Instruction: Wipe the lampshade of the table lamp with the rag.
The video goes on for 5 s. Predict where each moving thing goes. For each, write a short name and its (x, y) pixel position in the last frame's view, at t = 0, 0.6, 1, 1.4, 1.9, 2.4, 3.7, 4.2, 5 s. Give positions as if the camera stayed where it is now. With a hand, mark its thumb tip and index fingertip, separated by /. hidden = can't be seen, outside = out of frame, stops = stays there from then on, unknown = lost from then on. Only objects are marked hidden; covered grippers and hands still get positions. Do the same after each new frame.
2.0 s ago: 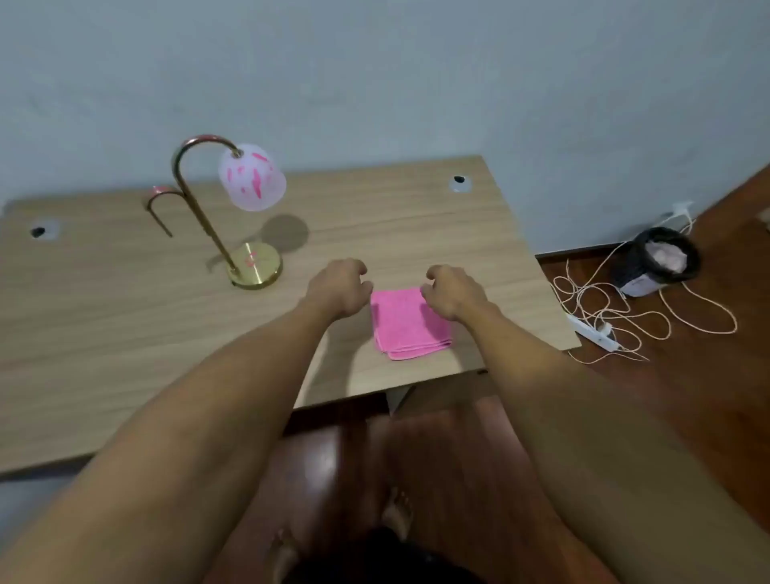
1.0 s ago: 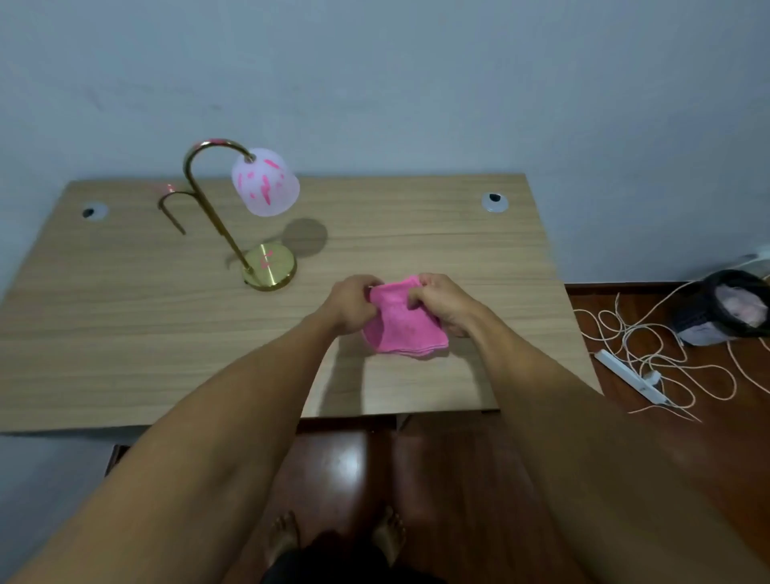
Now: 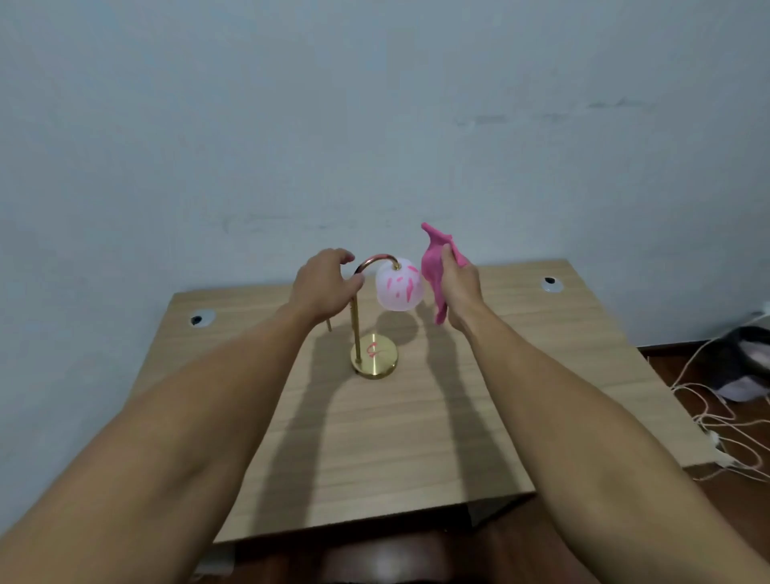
pink rag: (438, 265) (407, 256) (400, 259) (427, 280) (409, 266) (398, 262) (413, 268) (419, 283) (391, 289)
left hand: (361, 276)/(350, 259) (356, 278)/(350, 289) (356, 278)/(347, 289) (357, 278)/(350, 289) (358, 278)/(352, 289) stops
right hand: (447, 242)/(432, 242) (406, 260)/(402, 259) (392, 270)/(419, 261) (420, 270)/(414, 280) (397, 280)/(422, 266) (387, 271)/(413, 255) (403, 268)/(423, 253) (406, 276)/(421, 274) (385, 331)/(384, 294)

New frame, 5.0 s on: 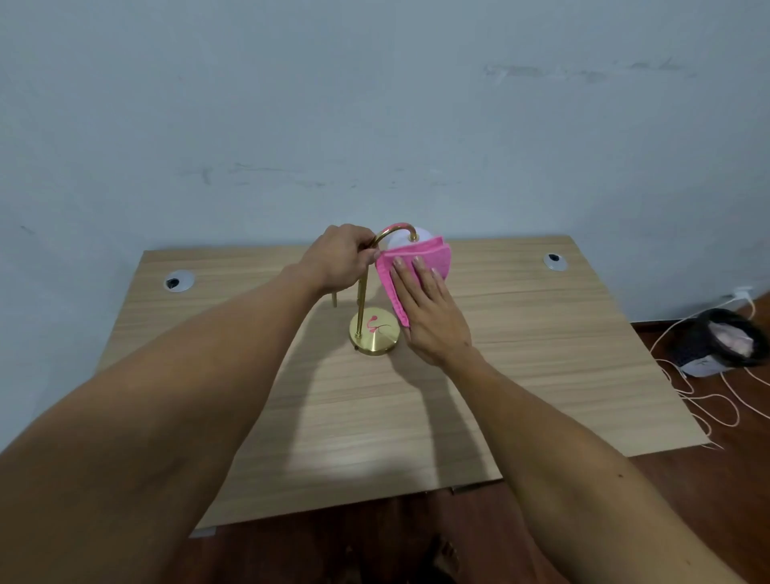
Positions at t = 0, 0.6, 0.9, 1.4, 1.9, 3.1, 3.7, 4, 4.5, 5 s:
pink rag: (411, 265) (419, 251) (416, 254) (414, 250) (415, 265) (415, 290) (433, 257) (421, 306) (475, 257) (393, 231)
left hand: (376, 250)/(371, 260) (375, 252)/(366, 263) (375, 252)/(368, 262) (375, 251)/(368, 261) (375, 251)/(370, 260) (372, 251)/(372, 258) (373, 252)/(372, 259) (374, 250)/(373, 259) (377, 259)/(363, 263) (364, 262)/(362, 267)
right hand: (399, 311)/(398, 269) (396, 289)/(394, 245) (397, 292)/(394, 251) (399, 283)/(395, 249) (407, 310)/(397, 269) (389, 310)/(425, 285) (406, 279)/(433, 243) (397, 325)/(413, 290) (492, 242)/(466, 250) (371, 241)/(374, 222)

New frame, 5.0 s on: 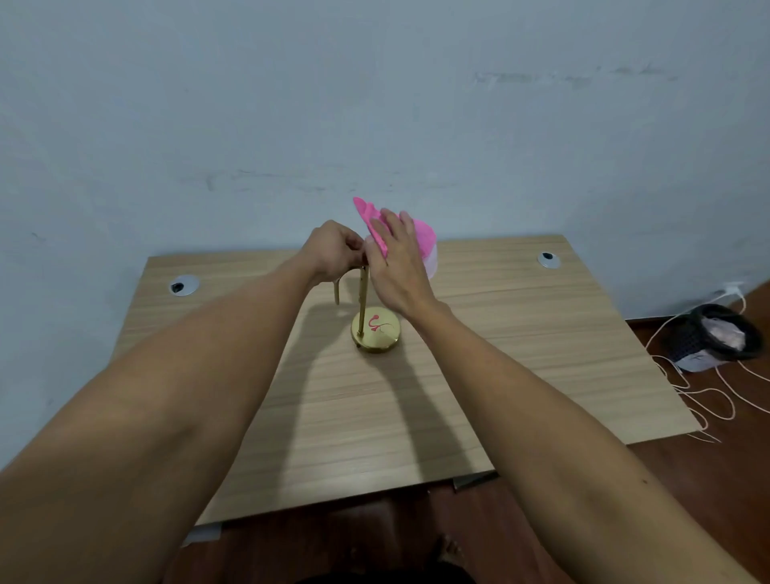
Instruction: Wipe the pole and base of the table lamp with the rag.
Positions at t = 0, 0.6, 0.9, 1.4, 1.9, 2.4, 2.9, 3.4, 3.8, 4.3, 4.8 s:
pink rag: (392, 230) (397, 232) (396, 229) (399, 232) (394, 232) (398, 234) (399, 236) (408, 239) (412, 239) (393, 250) (381, 282)
left hand: (365, 260)/(363, 265) (373, 262)/(365, 263) (373, 262)/(365, 263) (373, 263)/(366, 265) (372, 262)/(363, 267) (375, 267)/(364, 262) (347, 295)/(340, 295) stops
right hand: (372, 240)/(374, 222) (389, 235)/(389, 211) (389, 243)/(390, 210) (393, 248)/(391, 212) (393, 253)/(386, 215) (396, 247)/(392, 212) (395, 243)/(391, 214) (389, 257)/(393, 216) (390, 259)/(400, 219) (370, 282)/(384, 240) (372, 313)/(371, 271)

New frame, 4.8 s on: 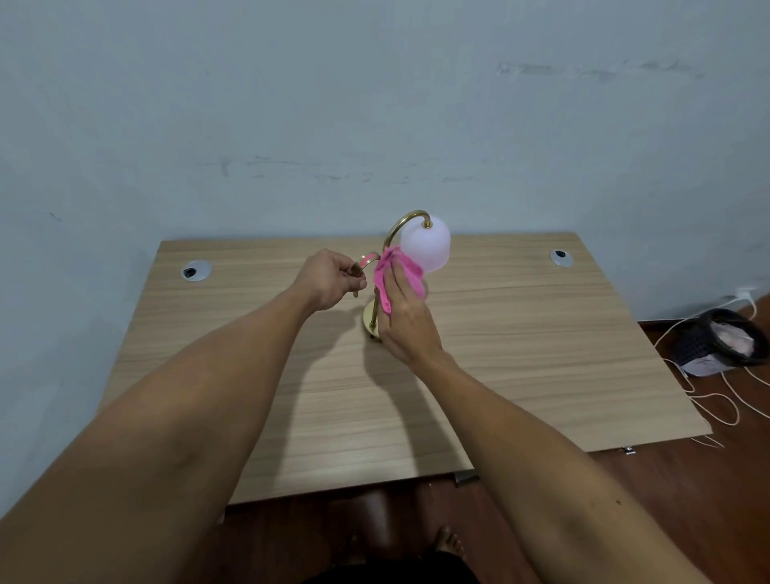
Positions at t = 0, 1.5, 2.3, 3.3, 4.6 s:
pink rag: (398, 272) (439, 229) (383, 229) (392, 271) (439, 319)
left hand: (362, 286)/(360, 285) (357, 283)/(355, 285) (356, 294)/(356, 290) (358, 291)/(357, 287) (368, 313)/(355, 311)
right hand: (387, 303)/(388, 261) (475, 190)/(463, 190) (373, 250)/(358, 231) (401, 275)/(391, 246) (453, 296)/(439, 292)

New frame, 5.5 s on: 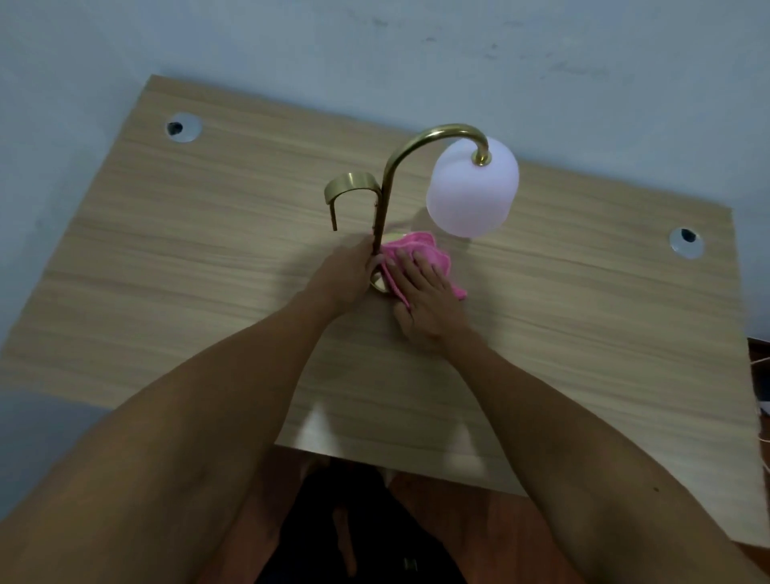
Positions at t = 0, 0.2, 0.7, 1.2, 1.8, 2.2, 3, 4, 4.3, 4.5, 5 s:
pink rag: (421, 261) (417, 253) (416, 256) (426, 261) (418, 268) (435, 278) (398, 295) (386, 292) (426, 293) (407, 263) (397, 277)
left hand: (379, 255)/(379, 256) (379, 253)/(384, 246) (378, 254)/(384, 251) (376, 253)/(378, 255) (379, 254)/(383, 257) (375, 256)/(377, 259) (382, 248)/(379, 260) (384, 251)/(374, 268) (397, 239)/(384, 252) (390, 239)/(373, 262) (386, 240)/(383, 262)
right hand: (397, 302)/(391, 258) (384, 285)/(385, 249) (385, 289)/(381, 255) (407, 286)/(401, 256) (384, 299)/(379, 270) (444, 288)/(422, 272) (360, 322)/(381, 287) (352, 309)/(356, 280) (443, 308)/(438, 281) (409, 285)/(399, 270) (392, 319)/(375, 286)

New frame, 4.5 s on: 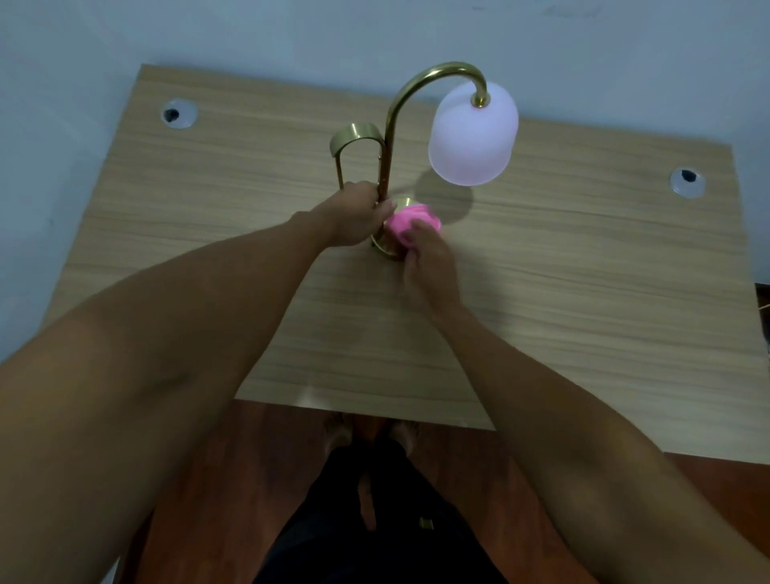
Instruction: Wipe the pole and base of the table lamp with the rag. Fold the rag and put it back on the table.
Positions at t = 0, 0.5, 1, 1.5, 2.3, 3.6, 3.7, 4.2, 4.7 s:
pink rag: (413, 223) (403, 240) (461, 220) (432, 241) (416, 248) (433, 208) (439, 219) (354, 289) (378, 323)
left hand: (394, 200)/(379, 224) (390, 201)/(389, 225) (391, 200)/(396, 222) (391, 202)/(398, 223) (391, 211)/(398, 223) (391, 195)/(389, 216) (391, 195)/(391, 215) (391, 204)/(384, 218) (349, 271)/(347, 280)
right hand: (416, 244)/(405, 230) (402, 281)/(382, 251) (476, 238)/(455, 224) (429, 264)/(410, 260) (405, 283)/(402, 246) (422, 221)/(414, 208) (422, 250)/(422, 224) (366, 282)/(351, 280) (392, 304)/(382, 283)

